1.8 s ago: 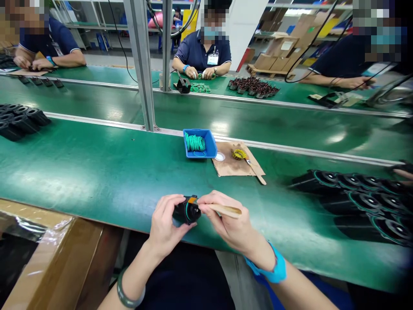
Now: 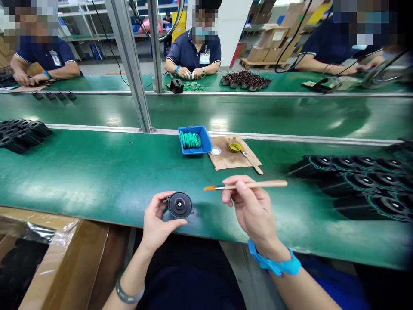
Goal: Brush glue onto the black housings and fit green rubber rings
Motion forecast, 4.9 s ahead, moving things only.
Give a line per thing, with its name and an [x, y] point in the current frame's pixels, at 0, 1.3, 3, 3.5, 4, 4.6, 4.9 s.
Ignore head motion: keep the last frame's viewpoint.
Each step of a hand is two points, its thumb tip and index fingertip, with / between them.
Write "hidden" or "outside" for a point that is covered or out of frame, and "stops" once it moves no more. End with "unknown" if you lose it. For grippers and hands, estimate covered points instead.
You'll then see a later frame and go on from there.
wooden-handled glue brush: [245, 185] [223, 222] hidden [198, 137] [206, 135] [192, 176] [193, 182]
black housing: [179, 206] [213, 232] hidden hidden hidden hidden hidden
black housing: hidden hidden [113, 156] [176, 191] stops
left hand: [187, 219]/[172, 196] [208, 241]/[203, 204] [118, 157]/[112, 151] [174, 200]/[172, 178] [174, 199]/[170, 180] [178, 203]/[166, 180] [177, 201]/[170, 185]
right hand: [235, 182]/[224, 186] [210, 249]/[219, 229] unknown

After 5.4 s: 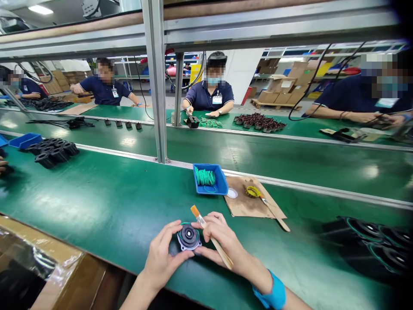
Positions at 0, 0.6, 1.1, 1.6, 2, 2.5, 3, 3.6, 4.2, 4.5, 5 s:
wooden-handled glue brush: [212, 237] [215, 247] [214, 251] [210, 257] [278, 187] [265, 184] [280, 186] [222, 230] [222, 218] [221, 218] [225, 221]
black housing: [188, 237] [189, 235] [188, 232] [189, 233] [187, 232] [187, 232] [188, 233] [189, 232] [191, 234] [193, 239] [196, 243]
green rubber ring: [188, 237] [189, 236] [188, 232] [189, 233] [187, 232] [187, 232] [188, 233] [189, 232] [191, 234] [193, 239] [197, 243]
left hand: [191, 252]/[182, 228] [191, 248]/[186, 227] [191, 247]/[184, 231] [184, 245]/[189, 244] [189, 240]/[178, 219] [188, 240]/[180, 220] [189, 242]/[180, 221] [191, 243]/[179, 221] [191, 246]/[179, 222] [192, 251]/[180, 224] [197, 257]/[182, 227]
right hand: [196, 246]/[206, 244] [199, 245]/[205, 253] [201, 243]/[204, 255] [203, 254]/[202, 262] [276, 179]/[256, 181] [260, 180]/[259, 185] [270, 178]/[270, 186] [217, 222]/[217, 233] [215, 213]/[215, 222] [215, 216]/[215, 228] [211, 220]/[214, 235]

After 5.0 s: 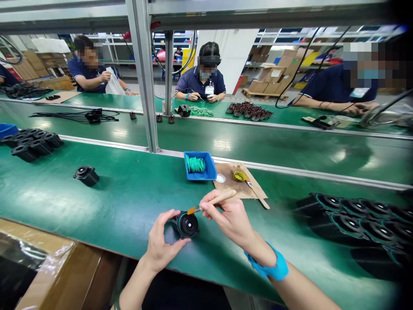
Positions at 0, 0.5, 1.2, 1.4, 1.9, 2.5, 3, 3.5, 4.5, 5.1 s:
wooden-handled glue brush: [212, 202] [201, 208] [197, 222] [201, 237] [229, 234] [221, 244] [206, 229] [222, 215] [209, 221] [325, 200]
black housing: [186, 225] [187, 227] [181, 230] [186, 224] [187, 224] [190, 233] [190, 235] [187, 234] [197, 233] [307, 206]
green rubber ring: [187, 225] [188, 227] [183, 230] [189, 222] [187, 224] [192, 232] [190, 235] [188, 235] [197, 232] hidden
left hand: [187, 237]/[173, 211] [188, 239]/[176, 215] [191, 237]/[179, 212] [191, 235]/[177, 209] [188, 235]/[167, 203] [192, 247]/[172, 207] [193, 248]/[167, 207] [184, 247]/[163, 222] [185, 244]/[178, 206] [162, 231]/[149, 202]
right hand: [199, 202]/[202, 215] [191, 210]/[194, 218] [187, 224]/[192, 233] [193, 236]/[195, 245] [219, 235]/[213, 241] [215, 254]/[206, 257] [196, 233]/[198, 241] [216, 209]/[218, 225] [200, 253]/[204, 230] [293, 206]/[311, 203]

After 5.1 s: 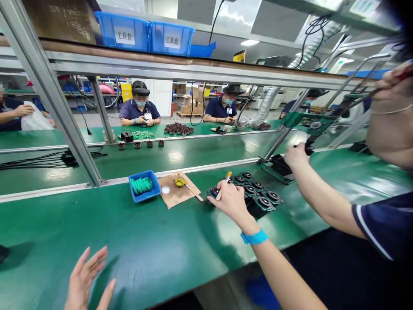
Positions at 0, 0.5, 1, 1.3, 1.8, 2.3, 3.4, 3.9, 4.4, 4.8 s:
wooden-handled glue brush: [223, 186] [229, 175] [197, 202] [162, 188] [154, 177] [156, 182] [158, 256] [166, 238] [163, 230] [157, 241]
black housing: [3, 254] [3, 254] [16, 248] [118, 258] [122, 259] [122, 257] [119, 254] stops
green rubber ring: hidden hidden hidden hidden hidden [146, 188] [134, 260] [131, 254] stops
left hand: [113, 278]/[91, 250] [90, 261]/[76, 240] [40, 241]/[15, 236] [131, 267]/[127, 241] [132, 269]/[124, 246] [131, 270]/[123, 247] [129, 272]/[129, 270] [124, 272]/[138, 268] [130, 266]/[118, 243] [134, 266]/[120, 245]
right hand: [212, 196]/[218, 190] [209, 183]/[216, 185] [186, 205]/[185, 201] [154, 191]/[157, 192] [148, 184]/[149, 182] [146, 187]/[151, 188] [144, 260]/[145, 265] [151, 242]/[156, 244] [157, 230]/[148, 237] [147, 249]/[149, 260]

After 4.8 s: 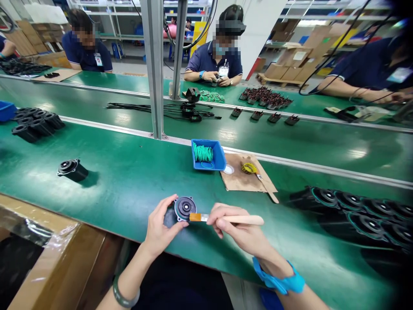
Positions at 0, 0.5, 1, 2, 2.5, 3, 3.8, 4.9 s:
wooden-handled glue brush: [226, 219] [220, 210] [223, 203] [236, 224] [232, 227] [223, 240] [254, 230] [223, 249]
black housing: [184, 209] [185, 210] [187, 212] [198, 224] [198, 224] [198, 221] [189, 214] [194, 220]
green rubber ring: [185, 209] [185, 209] [187, 212] [200, 227] [200, 226] [201, 220] [188, 214] [195, 218]
left hand: [185, 220]/[176, 197] [186, 221]/[177, 198] [186, 224]/[179, 200] [197, 237]/[192, 218] [198, 237]/[195, 220] [198, 233]/[192, 213] [188, 226]/[170, 198] [193, 229]/[177, 202]
right hand: [214, 221]/[208, 228] [208, 206]/[205, 217] [209, 201]/[208, 217] [216, 221]/[213, 230] [215, 220]/[212, 228] [209, 235]/[206, 246] [236, 228]/[229, 236] [216, 244]/[212, 253]

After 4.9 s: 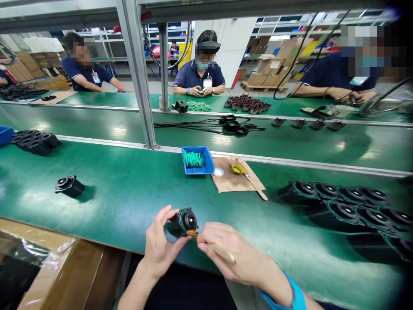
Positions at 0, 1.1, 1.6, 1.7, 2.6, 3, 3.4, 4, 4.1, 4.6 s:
wooden-handled glue brush: [212, 246] [292, 244] outside [358, 225] [205, 154] [206, 152] [205, 157] [202, 156] [204, 156] [187, 187]
black housing: [184, 222] [284, 249] [394, 249] [351, 219] hidden hidden hidden hidden hidden hidden
black housing: [70, 186] [70, 186] [70, 186] [70, 186] [164, 208] [173, 212] stops
green rubber ring: [187, 221] [267, 240] hidden hidden hidden hidden hidden hidden hidden hidden
green rubber ring: hidden hidden hidden hidden hidden hidden hidden hidden [197, 160] [174, 210]
left hand: [187, 232]/[169, 207] [180, 237]/[172, 208] [152, 222]/[148, 206] [122, 197]/[104, 185] [167, 214]/[159, 194] [172, 224]/[165, 203] [171, 223]/[167, 205] stops
right hand: [204, 242]/[203, 252] [260, 247]/[278, 244] [359, 235]/[374, 238] unknown

